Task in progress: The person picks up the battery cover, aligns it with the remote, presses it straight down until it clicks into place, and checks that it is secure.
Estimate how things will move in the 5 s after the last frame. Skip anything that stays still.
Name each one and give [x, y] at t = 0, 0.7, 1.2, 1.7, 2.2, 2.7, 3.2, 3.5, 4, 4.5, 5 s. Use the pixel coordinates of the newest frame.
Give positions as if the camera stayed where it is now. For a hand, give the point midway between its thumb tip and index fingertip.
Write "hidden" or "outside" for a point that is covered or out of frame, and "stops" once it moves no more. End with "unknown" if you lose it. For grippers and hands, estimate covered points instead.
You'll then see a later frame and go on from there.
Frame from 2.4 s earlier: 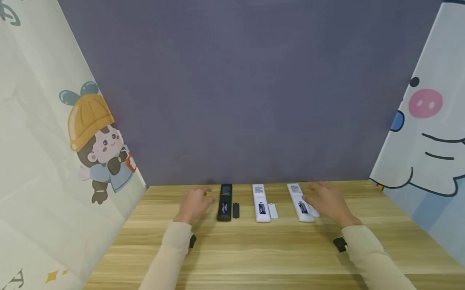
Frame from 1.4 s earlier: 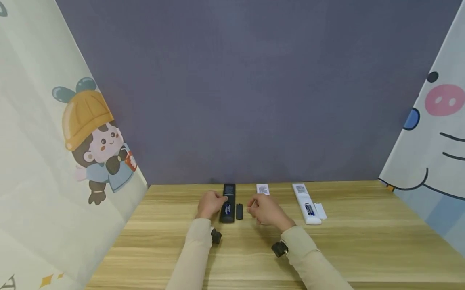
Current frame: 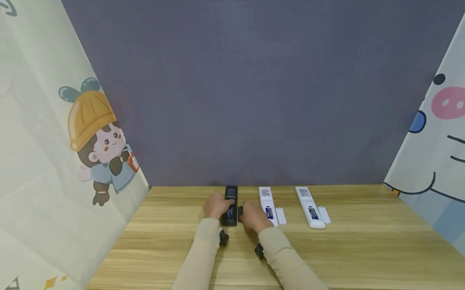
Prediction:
black battery cover: [240, 214] [241, 214] [241, 214] [241, 213] [241, 214] [241, 211] [238, 206] [237, 205] [234, 205] stops
right hand: [244, 215] [245, 210] [245, 210] [244, 210] [244, 212] [245, 208] [243, 204] [242, 202] [240, 201] stops

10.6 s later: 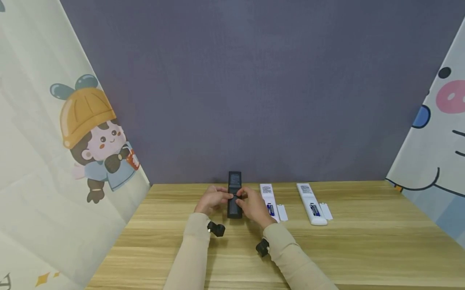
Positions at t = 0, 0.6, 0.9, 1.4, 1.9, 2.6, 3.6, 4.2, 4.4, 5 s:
left hand: [233, 196] [232, 197] [231, 198] [230, 199] [229, 199] [229, 201] [228, 202] [228, 198] [230, 191] [253, 190]
right hand: [238, 200] [236, 203] [235, 206] stops

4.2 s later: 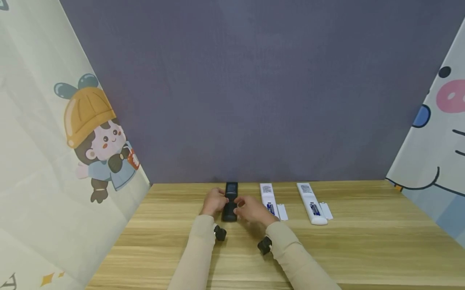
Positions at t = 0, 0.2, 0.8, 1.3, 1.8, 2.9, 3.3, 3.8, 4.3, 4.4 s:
white remote control: [270, 201] [270, 201] [270, 201] [270, 201] [271, 204] [275, 195] stops
left hand: [228, 198] [230, 190] [253, 190] [265, 200] [268, 203] [269, 195] stops
right hand: [236, 209] [242, 202] [279, 194] [287, 205] [287, 210] [289, 203] stops

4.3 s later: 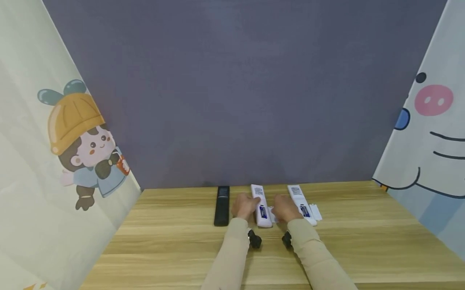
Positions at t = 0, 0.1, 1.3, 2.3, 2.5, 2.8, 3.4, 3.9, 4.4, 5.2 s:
white battery cover: [273, 215] [273, 215] [272, 207] [266, 201] [265, 201] [264, 202] [262, 205] stops
left hand: [259, 203] [259, 202] [258, 198] [259, 194] stops
right hand: [278, 213] [278, 212] [276, 202] [271, 195] [270, 195] [269, 196] [267, 199] stops

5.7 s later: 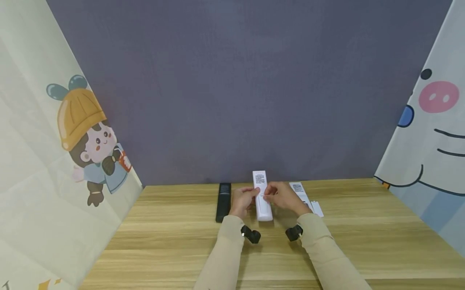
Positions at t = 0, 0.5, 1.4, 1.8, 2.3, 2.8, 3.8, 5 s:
white remote control: [262, 196] [262, 196] [264, 193] [264, 190] [265, 183] [264, 176] [265, 176] [264, 180]
white battery cover: [263, 205] [265, 206] [266, 203] [266, 200] [267, 192] [267, 184] [267, 185] [266, 188]
left hand: [261, 190] [261, 190] [263, 192] [263, 189] [263, 183] [262, 176] [263, 175] [263, 181]
right hand: [268, 198] [269, 199] [270, 195] [270, 192] [271, 184] [270, 177] stops

